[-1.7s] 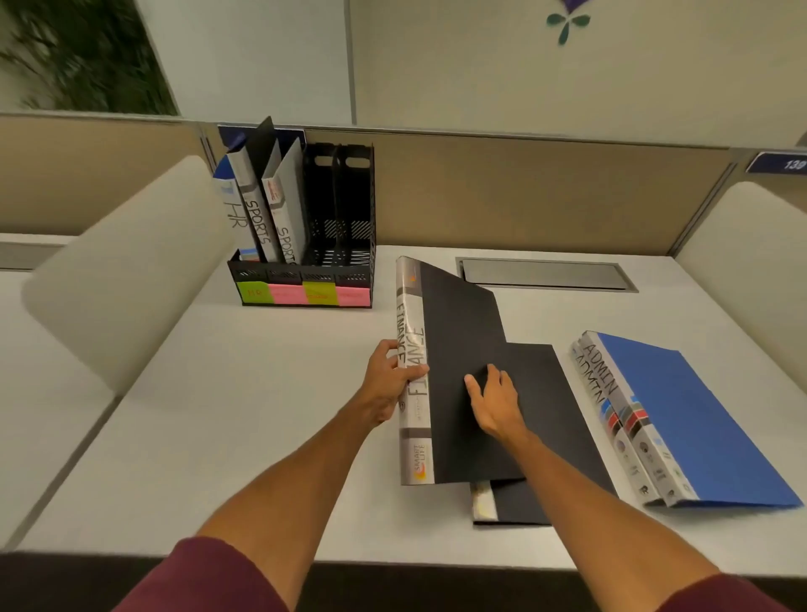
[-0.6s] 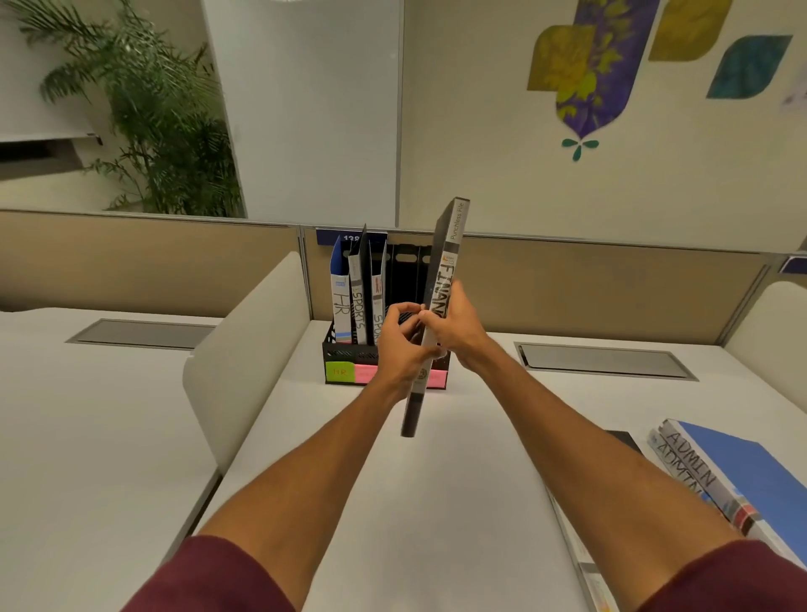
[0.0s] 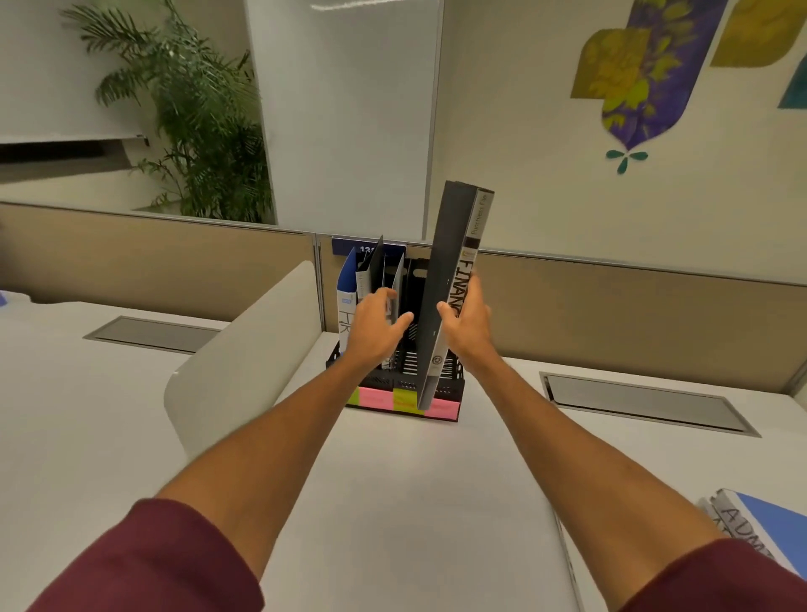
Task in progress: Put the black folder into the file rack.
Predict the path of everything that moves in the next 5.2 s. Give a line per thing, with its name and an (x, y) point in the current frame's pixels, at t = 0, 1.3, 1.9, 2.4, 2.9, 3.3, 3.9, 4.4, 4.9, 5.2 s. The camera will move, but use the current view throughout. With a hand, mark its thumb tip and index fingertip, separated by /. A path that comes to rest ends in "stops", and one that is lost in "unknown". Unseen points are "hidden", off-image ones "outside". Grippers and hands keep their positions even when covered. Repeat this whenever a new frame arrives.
black FINANCE folder: (451, 293) (421, 285) (413, 308) (415, 315) stops
black FINANCE folder: (639, 511) (639, 511) (639, 511) (639, 511) (639, 511) (639, 511) (639, 511) (639, 511) (644, 602) outside
left hand: (412, 311)/(397, 290) (393, 314)/(389, 281) (389, 318)/(390, 283) (399, 335)/(389, 295) (422, 424)/(406, 386) (443, 504)/(426, 456) (539, 611)/(511, 547) (617, 609)/(568, 557) (617, 600)/(578, 571) (603, 600)/(582, 602)
right hand: (439, 304)/(463, 272) (406, 308)/(427, 281) (397, 344)/(415, 312) (402, 359)/(423, 326) (430, 426)/(450, 392) (456, 516)/(482, 475) outside/(606, 577) outside/(699, 592) outside/(710, 610) outside/(688, 610)

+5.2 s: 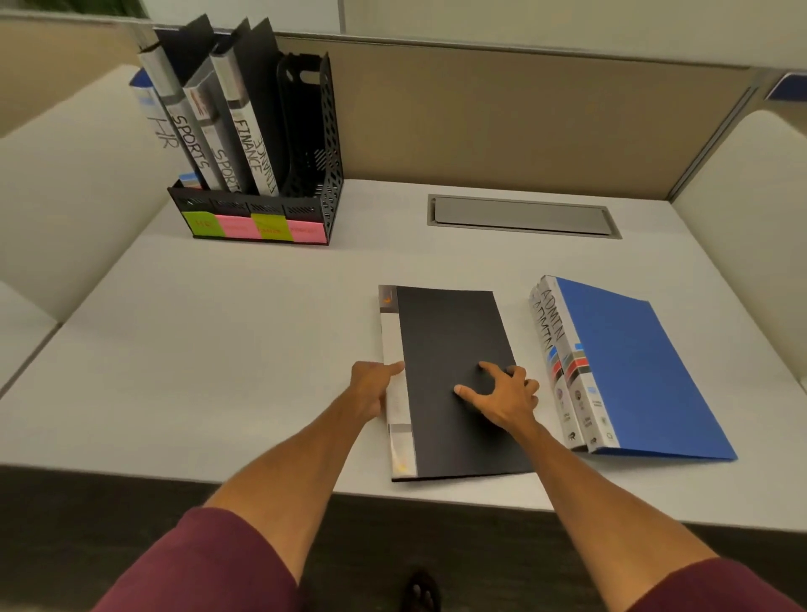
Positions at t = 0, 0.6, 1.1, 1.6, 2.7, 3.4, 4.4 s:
black FINANCE folder: (451, 379) (365, 278) (269, 206) (276, 150) (242, 47) (247, 82) (262, 124)
left hand: (403, 362)/(392, 367) (323, 271)/(312, 261) (234, 227)/(211, 190) (223, 178)/(217, 134) (205, 83)/(199, 36) (188, 73)/(191, 37) (219, 163)/(204, 128)
right hand: (458, 388)/(482, 365) (322, 247)/(359, 233) (193, 175)/(235, 161) (216, 127)/(247, 105) (202, 41)/(231, 11) (209, 95)/(229, 71) (245, 186)/(271, 166)

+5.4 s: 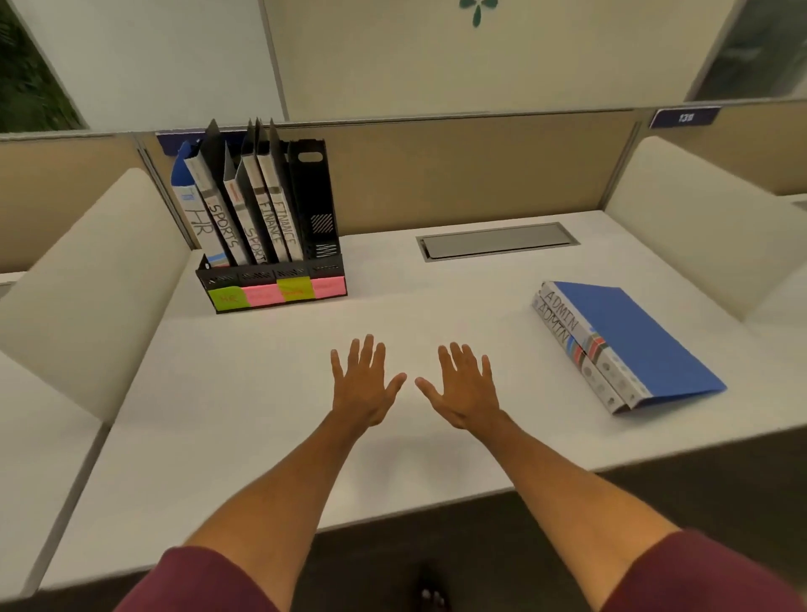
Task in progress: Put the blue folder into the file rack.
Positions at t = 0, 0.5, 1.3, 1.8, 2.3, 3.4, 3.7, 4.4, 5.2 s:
blue ADMIN folder: (624, 341) (624, 341) (624, 341) (595, 353) (566, 282) (496, 234) (435, 243) (358, 201) (315, 151)
left hand: (405, 368)/(379, 340) (517, 362)/(491, 333) (629, 330)/(585, 331) (603, 338)/(580, 339) (597, 275)/(561, 266) (554, 264)/(507, 227) (473, 276)/(433, 235) (326, 234)/(298, 210) (287, 174)/(263, 141)
right hand: (420, 377)/(444, 345) (534, 367)/(556, 340) (654, 343)/(663, 328) (644, 353)/(655, 344) (615, 292)/(618, 282) (503, 226)/(513, 197) (428, 232)/(445, 203) (340, 198)/(360, 168) (299, 157)/(313, 135)

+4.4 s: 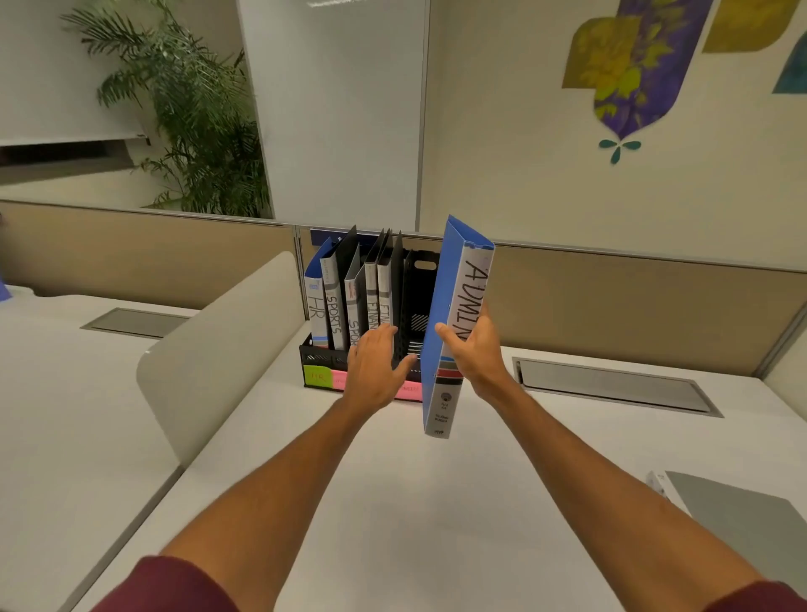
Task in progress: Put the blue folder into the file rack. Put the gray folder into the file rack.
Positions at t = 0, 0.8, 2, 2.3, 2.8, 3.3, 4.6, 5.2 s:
blue ADMIN folder: (454, 326) (429, 272) (427, 276) (434, 281) (411, 302) (405, 304) stops
left hand: (415, 352)/(396, 323) (397, 284)/(385, 253) (388, 280)/(384, 259) (388, 280)/(383, 259) (389, 280)/(384, 258) (403, 289)/(384, 259) (451, 507)/(425, 460) (599, 597)/(562, 529)
right hand: (436, 324)/(463, 298) (411, 273)/(429, 255) (405, 285)/(424, 270) (412, 298)/(431, 285) (391, 322)/(409, 300) (384, 324)/(410, 311) (463, 525)/(490, 485) outside/(655, 559)

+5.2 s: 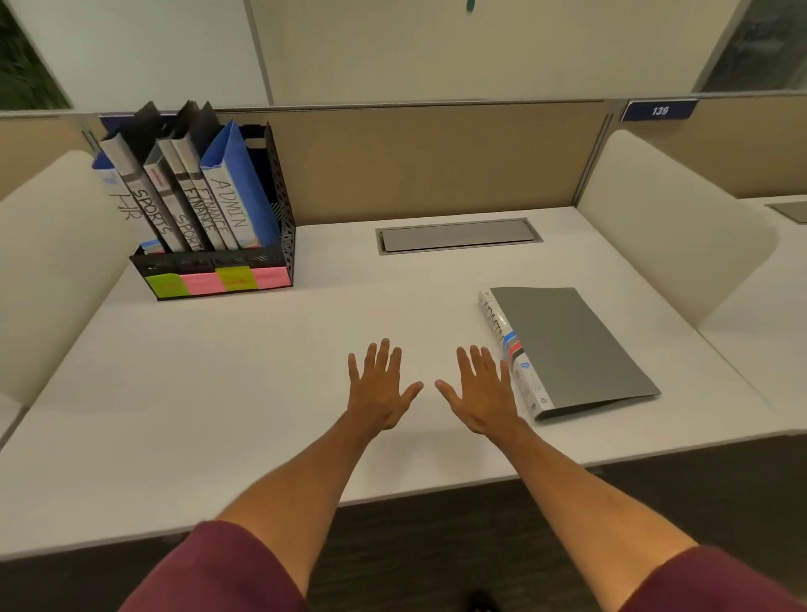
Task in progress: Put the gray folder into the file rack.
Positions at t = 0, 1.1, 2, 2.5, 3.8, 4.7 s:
gray ADMIN folder: (565, 350) (563, 345) (440, 275) (309, 253) (235, 127) (234, 146)
left hand: (418, 380)/(395, 345) (537, 360)/(508, 350) (433, 284)/(405, 270) (329, 277)/(291, 252) (224, 172)/(205, 147) (217, 196)/(206, 154)
right hand: (443, 380)/(462, 344) (581, 356)/(600, 348) (445, 285)/(452, 277) (284, 227)/(313, 226) (216, 137)/(234, 119) (223, 171)/(241, 150)

